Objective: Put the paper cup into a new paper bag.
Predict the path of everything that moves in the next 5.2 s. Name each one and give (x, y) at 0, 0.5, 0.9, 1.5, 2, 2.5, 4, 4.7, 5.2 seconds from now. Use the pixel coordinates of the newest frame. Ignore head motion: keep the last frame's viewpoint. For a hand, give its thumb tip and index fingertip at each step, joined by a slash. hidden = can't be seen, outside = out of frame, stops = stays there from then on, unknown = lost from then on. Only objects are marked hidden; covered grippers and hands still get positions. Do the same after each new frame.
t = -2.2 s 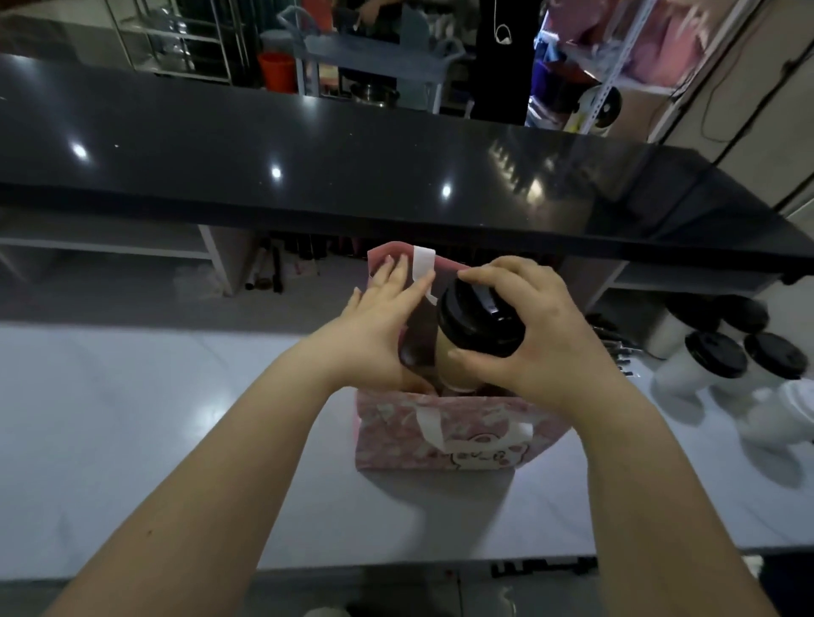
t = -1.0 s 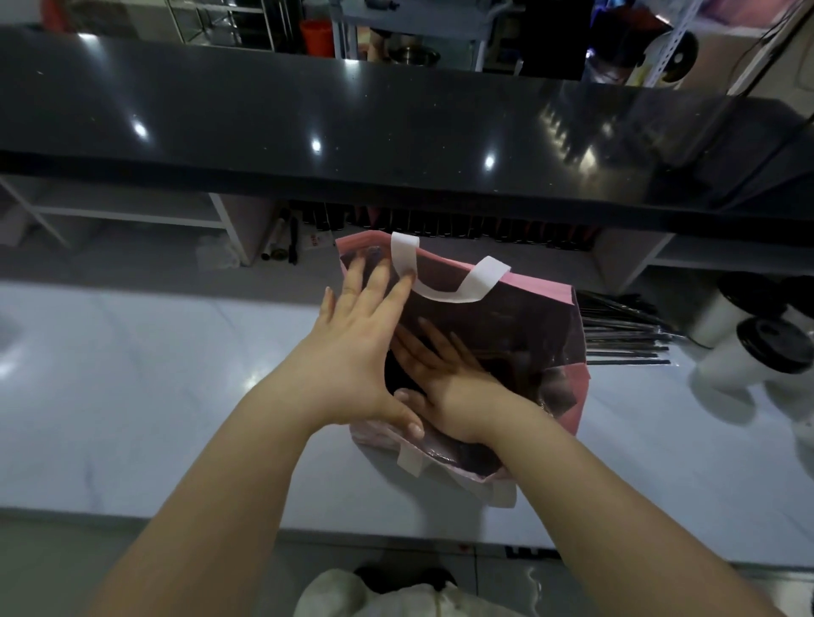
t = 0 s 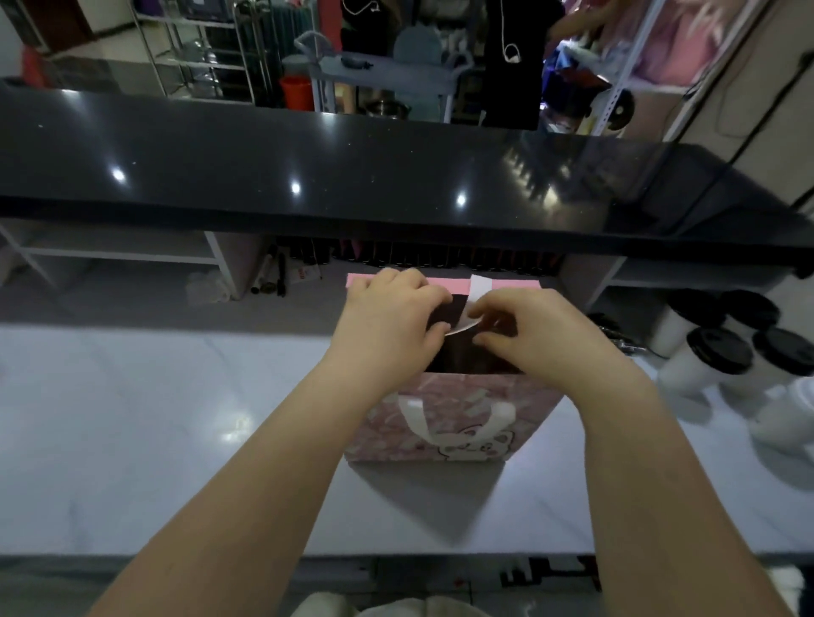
paper cup with black lid: (702, 361) (702, 361) (702, 361) (702, 361) (698, 351) (678, 308) (505, 369) (472, 381) (476, 366)
left hand: (449, 317)/(449, 291) (626, 368)/(644, 347) (703, 414)/(712, 392) (696, 362)/(688, 340) (673, 348)/(665, 323) (648, 288)/(648, 250) (446, 417)/(449, 279) (448, 422)/(452, 277) (459, 409)/(458, 281)
right hand: (478, 336)/(464, 315) (691, 411)/(683, 374) (758, 440)/(752, 407) (727, 370)/(722, 344) (693, 360)/(708, 323) (669, 333)/(678, 277) (497, 389)/(489, 319) (458, 400)/(467, 332) (451, 392)/(460, 336)

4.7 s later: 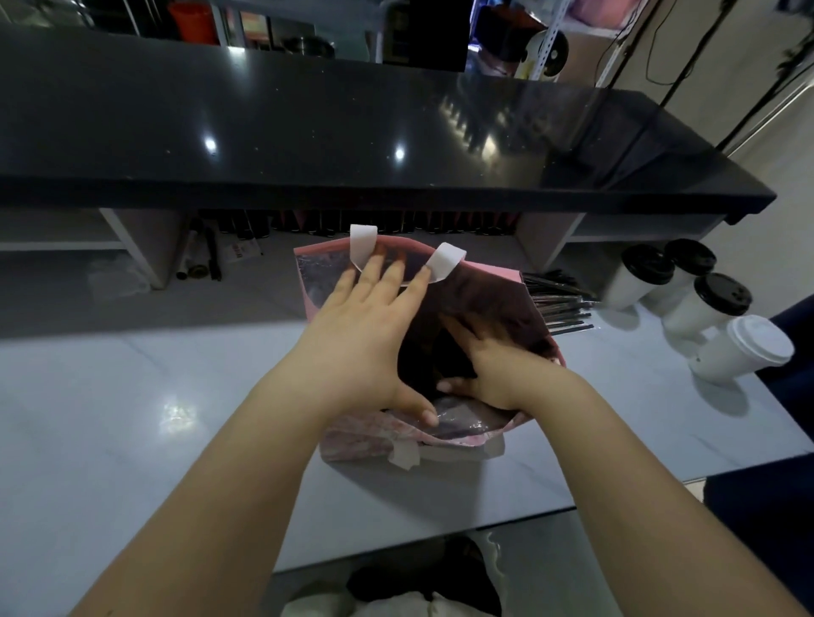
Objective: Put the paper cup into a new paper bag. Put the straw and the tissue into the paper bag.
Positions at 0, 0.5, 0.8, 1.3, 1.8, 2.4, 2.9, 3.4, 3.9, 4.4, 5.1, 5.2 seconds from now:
pink cat-print bag with white handles: (426, 356) (425, 353) (409, 356) (409, 356) (409, 356) (409, 356) (409, 356) (409, 356) (409, 356) (409, 356) (420, 355) (418, 358)
small bunch of wrapped black straws: hidden hidden hidden hidden hidden (548, 308) (544, 303) (569, 286) (602, 240) (572, 132) (398, 263) (398, 279)
left hand: (441, 417)/(429, 252) (450, 400)/(437, 257) (452, 326)/(446, 257) (640, 297)/(628, 277) (590, 365)/(585, 340) (536, 334)/(524, 311) (521, 314)/(509, 291) (543, 300)/(533, 272) (603, 261)/(601, 215) (459, 269)/(457, 226) (390, 344)/(374, 222) (386, 346)/(363, 220)
right hand: (438, 383)/(440, 307) (429, 374)/(432, 312) (466, 325)/(458, 296) (659, 315)/(650, 289) (630, 357)/(619, 338) (567, 322)/(555, 300) (542, 309)/(538, 303) (566, 286)/(562, 283) (608, 260)/(614, 266) (562, 185)/(561, 192) (408, 287)/(397, 289) (416, 299)/(404, 300)

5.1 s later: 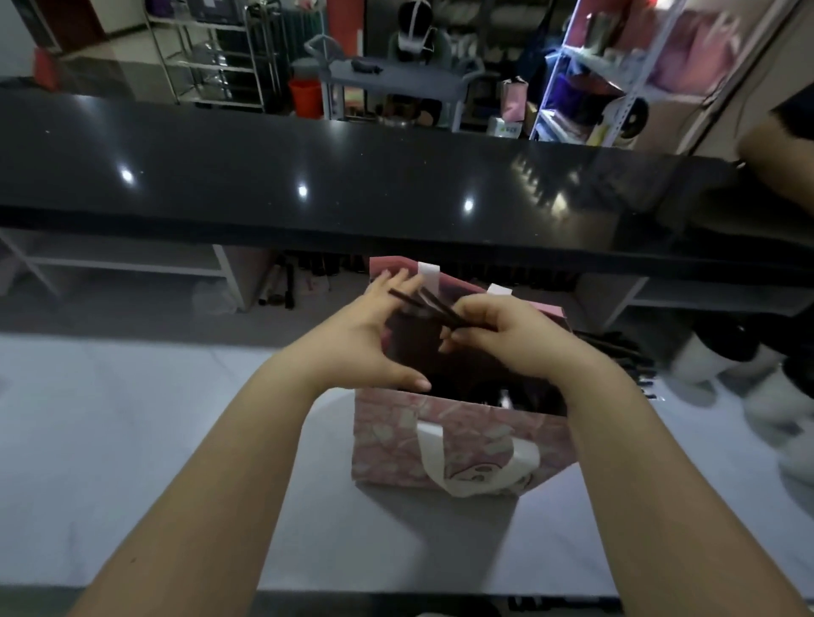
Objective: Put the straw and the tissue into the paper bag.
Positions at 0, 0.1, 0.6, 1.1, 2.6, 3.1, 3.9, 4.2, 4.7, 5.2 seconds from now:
pink cat-print bag with white handles: (458, 401) (456, 403) (453, 405) (445, 393) (445, 393) (445, 393) (445, 393) (445, 393) (445, 393) (405, 402)
white tissue: hidden hidden hidden hidden (483, 347) (481, 341) (661, 302) (682, 253) (471, 239) (414, 326)
left hand: (427, 385)/(426, 274) (423, 387)/(417, 271) (429, 349)/(423, 271) (551, 340)/(558, 302) (517, 389)/(508, 363) (519, 375)/(506, 351) (607, 312)/(595, 266) (580, 272)/(571, 224) (380, 352)/(387, 328) (380, 370)/(393, 282)
right hand: (450, 334)/(440, 335) (458, 346)/(447, 346) (465, 359)/(455, 330) (582, 336)/(571, 309) (511, 351)/(511, 335) (507, 343)/(506, 338) (669, 275)/(677, 271) (697, 222)/(713, 219) (497, 206)/(517, 197) (419, 279)/(425, 273)

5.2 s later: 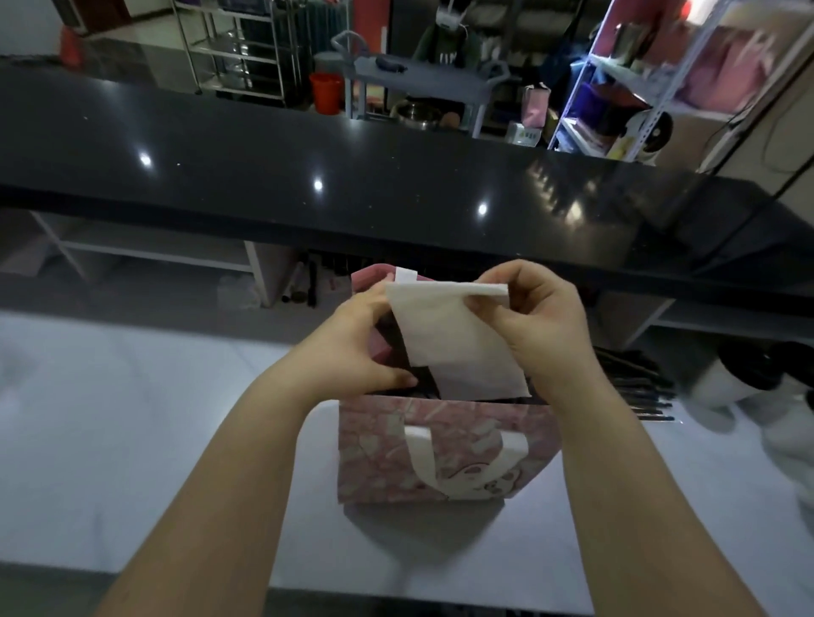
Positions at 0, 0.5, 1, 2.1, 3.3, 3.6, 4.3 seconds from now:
pink cat-print bag with white handles: (439, 413) (451, 414) (464, 433) (474, 461) (471, 453) stops
white tissue: (455, 340) (434, 377) (434, 377) hidden hidden hidden hidden
left hand: (418, 380)/(439, 296) (427, 383)/(419, 281) (362, 366)/(348, 325) (384, 446)/(386, 431) (384, 414)/(369, 375) (397, 412)/(391, 388) (406, 412)/(387, 378)
right hand: (465, 294)/(473, 289) (477, 350)/(467, 339) (568, 366)/(569, 345) (539, 408)/(544, 410) (522, 384)/(546, 330) (520, 398)/(497, 338) (608, 265)/(528, 240)

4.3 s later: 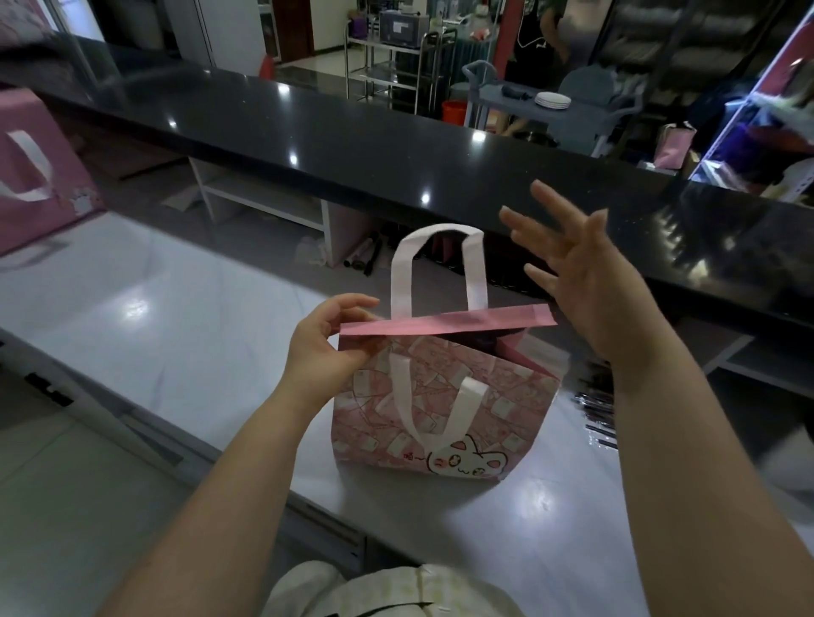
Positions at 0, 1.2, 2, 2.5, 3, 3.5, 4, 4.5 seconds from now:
left hand: (388, 340)/(378, 303) (373, 339)/(370, 313) (373, 328)/(374, 323) (397, 313)/(397, 298) (423, 328)/(432, 336) (395, 329)/(401, 335) (343, 337)/(364, 330) (345, 328)/(344, 314)
right hand: (579, 213)/(524, 196) (516, 344)/(545, 325) (510, 340)/(506, 334) (513, 321)/(500, 300) (469, 345)/(459, 348) (477, 337)/(468, 339) (527, 347)/(503, 335) (532, 344)/(524, 332)

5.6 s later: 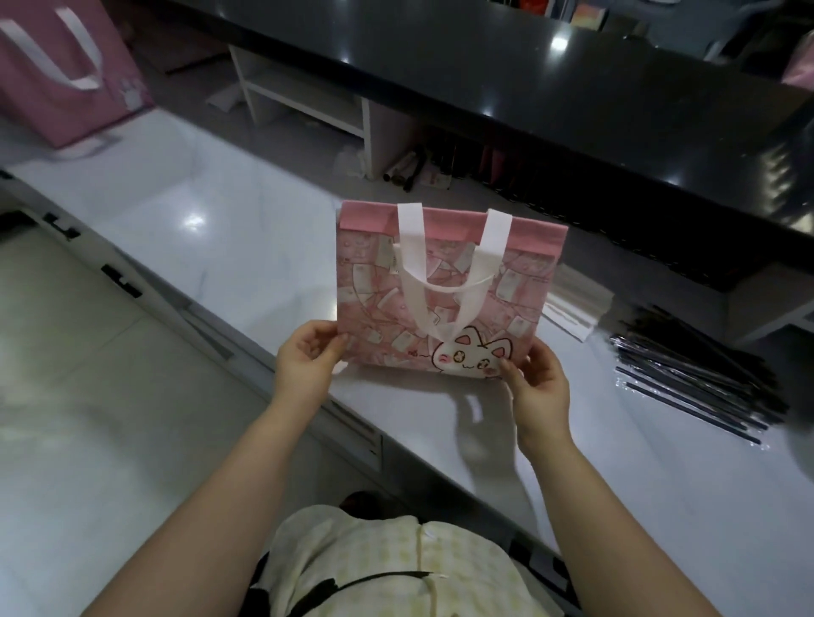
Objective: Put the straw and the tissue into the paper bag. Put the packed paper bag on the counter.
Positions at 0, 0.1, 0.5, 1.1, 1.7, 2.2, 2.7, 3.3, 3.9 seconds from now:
pink cat-print bag with white handles: (443, 293) (422, 277) (265, 284) outside outside outside outside outside outside
left hand: (344, 340)/(345, 330) (322, 327)/(320, 316) (171, 379)/(166, 362) outside outside outside outside outside outside
right hand: (497, 361)/(512, 335) (481, 341)/(500, 315) (368, 315)/(366, 286) outside outside outside outside outside outside

